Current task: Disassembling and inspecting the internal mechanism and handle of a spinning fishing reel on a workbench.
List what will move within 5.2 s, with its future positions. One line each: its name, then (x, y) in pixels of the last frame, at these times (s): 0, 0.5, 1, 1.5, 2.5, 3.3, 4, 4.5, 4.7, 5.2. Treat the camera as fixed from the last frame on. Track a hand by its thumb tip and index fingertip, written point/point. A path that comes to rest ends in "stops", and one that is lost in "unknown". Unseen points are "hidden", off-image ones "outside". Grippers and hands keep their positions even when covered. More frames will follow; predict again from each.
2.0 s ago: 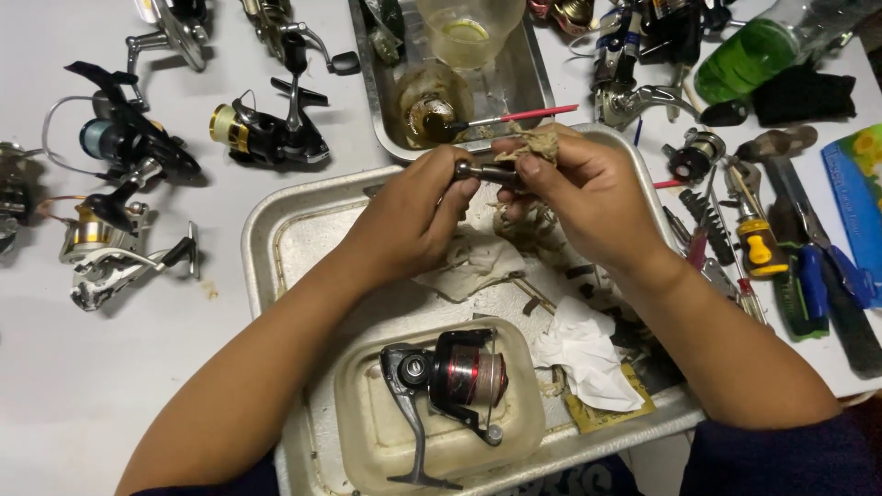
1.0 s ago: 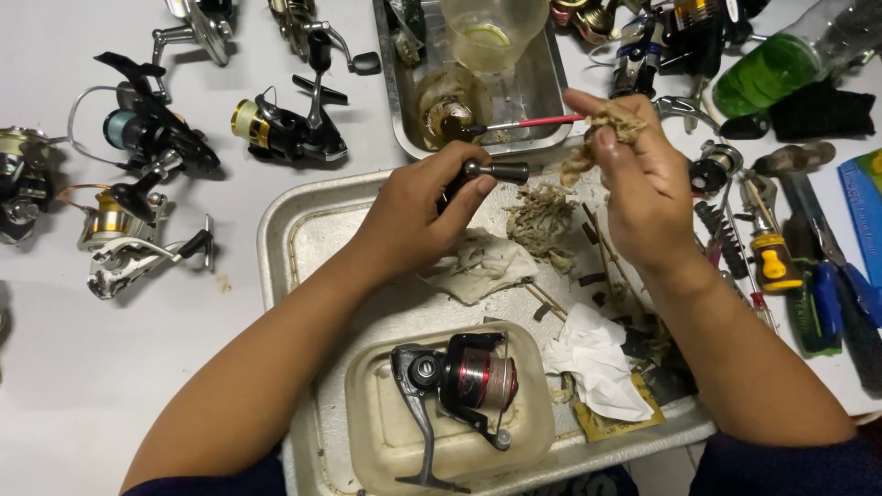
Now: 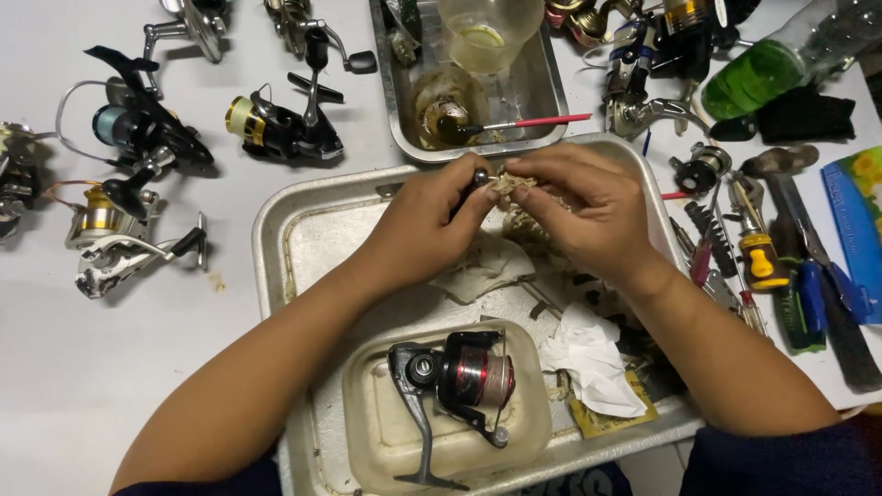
metal reel crank handle: (478, 179) (480, 178) (480, 184) (469, 178) (440, 149) (481, 208) (491, 219) (498, 202) (499, 201) (500, 192)
dark metal handle sleeve: hidden hidden (520, 199) (505, 190) (480, 155) (513, 231) (519, 249) hidden hidden hidden
soiled brownish rag scrap: (511, 187) (509, 179) (530, 175) (627, 149) (542, 302) stops
thin frayed rag strip: hidden hidden hidden hidden (554, 257) (523, 188) (508, 213) (512, 220) (510, 226) (507, 213)
left hand: (493, 186)/(493, 191) (493, 186)/(504, 172) (495, 196)/(500, 185) (489, 197)/(489, 190) (455, 158)/(464, 146) (492, 222)/(502, 218) (503, 241)/(500, 253) (500, 219)/(492, 208) (497, 223)/(488, 208) (497, 210)/(495, 203)
right hand: (510, 186)/(506, 163) (508, 194)/(504, 178) (532, 180)/(527, 170) (646, 95)/(621, 127) (564, 260)/(569, 251) (535, 195)/(535, 180) (534, 235)/(507, 226) (510, 207)/(502, 200) (514, 210)/(506, 201) (506, 195)/(506, 184)

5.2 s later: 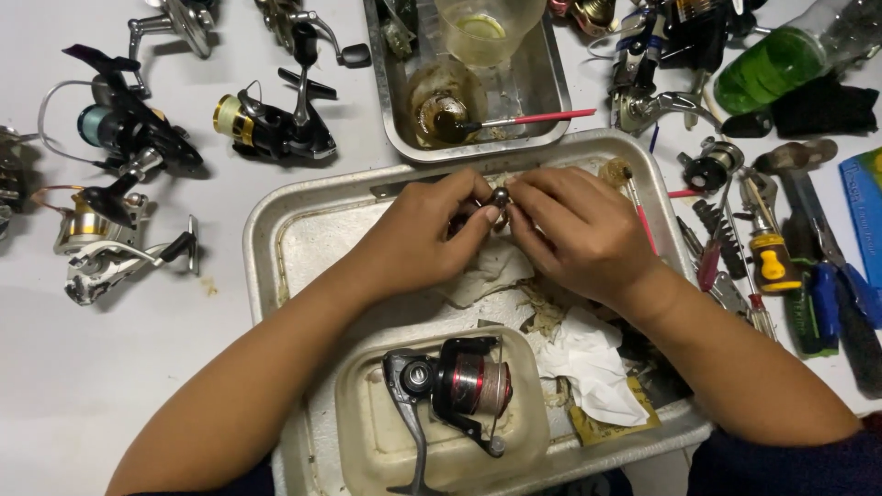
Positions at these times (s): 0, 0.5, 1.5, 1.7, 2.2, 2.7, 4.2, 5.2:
thin frayed rag strip: (504, 220) (489, 210) (504, 207) (500, 218) (518, 210) (506, 241) (524, 240) (515, 249)
left hand: (494, 217)/(492, 209) (482, 207)/(488, 218) (485, 218)/(488, 199) (481, 217)/(485, 199) (485, 218)/(487, 200) (479, 232)/(492, 206) (486, 221)/(489, 208) (482, 223)/(493, 211)
right hand: (504, 201)/(504, 189) (495, 209)/(497, 202) (501, 198)/(500, 184) (505, 203)/(504, 188) (504, 202)/(504, 185) (521, 216)/(504, 215) (523, 209)/(519, 220) (525, 220)/(512, 232)

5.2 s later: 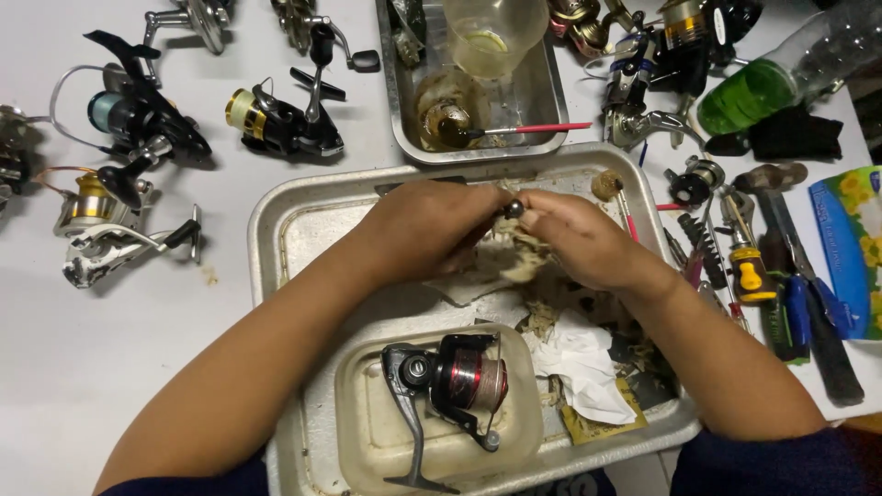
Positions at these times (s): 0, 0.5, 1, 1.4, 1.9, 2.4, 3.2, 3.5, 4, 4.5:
metal reel crank handle: (513, 209) (511, 199) (505, 192) (501, 187) (484, 171) (479, 172) (466, 161) (470, 162) (476, 167) (476, 169)
dark metal handle sleeve: hidden hidden hidden (533, 203) (522, 185) (530, 185) (558, 173) stops
thin frayed rag strip: (518, 248) (505, 231) (511, 216) (504, 211) (500, 188) (502, 186) (486, 162) (490, 162) (494, 168) (494, 169)
left hand: (491, 220)/(502, 209) (493, 220)/(491, 203) (492, 215)/(496, 197) (490, 207)/(498, 187) (484, 188)/(501, 163) (489, 184)/(497, 173) (484, 180)/(490, 162) (481, 175)/(488, 158) (487, 179)/(494, 164) (486, 181)/(495, 166)
right hand: (530, 221)/(516, 232) (518, 209)/(514, 209) (514, 207)/(510, 196) (507, 208)/(504, 189) (519, 208)/(525, 156) (521, 202)/(533, 168) (547, 185)/(556, 162) (560, 183)/(566, 160) (571, 175)/(550, 157) (572, 175)/(545, 158)

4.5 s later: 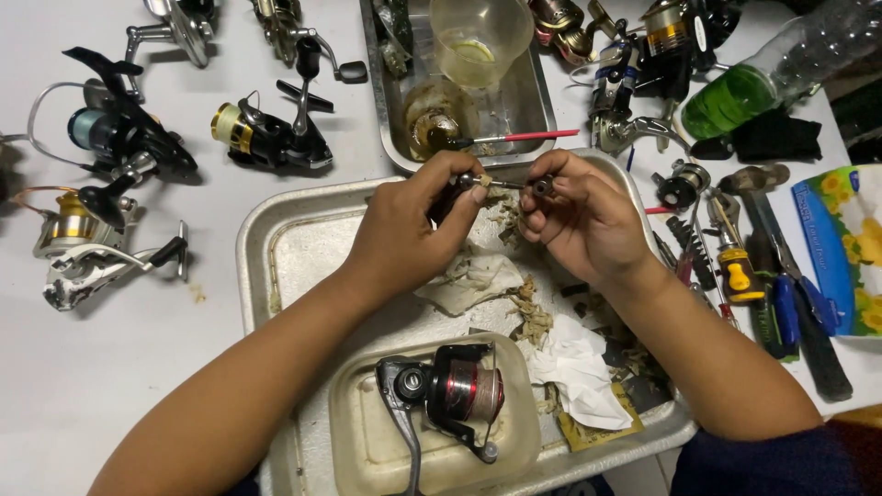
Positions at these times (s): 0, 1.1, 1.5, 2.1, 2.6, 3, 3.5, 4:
metal reel crank handle: (466, 182) (481, 203) (482, 201) (455, 172) (476, 196) (492, 209) stops
dark metal handle sleeve: (542, 186) (558, 217) (571, 217) (568, 200) hidden hidden hidden hidden
thin frayed rag strip: (484, 182) (502, 209) (509, 211) (473, 172) (495, 197) hidden hidden hidden
left hand: (476, 193)/(484, 178) (490, 212)/(498, 193) (490, 212)/(500, 191) (470, 183)/(474, 169) (487, 208)/(489, 196) (489, 226)/(497, 206) (482, 214)/(493, 222) (485, 218)/(499, 197)
right hand: (560, 184)/(534, 168) (511, 209)/(515, 191) (520, 201)/(519, 188) (551, 209)/(598, 158) (556, 211)/(518, 179) (510, 210)/(505, 203) (504, 206)/(503, 197) (504, 209)/(502, 206)

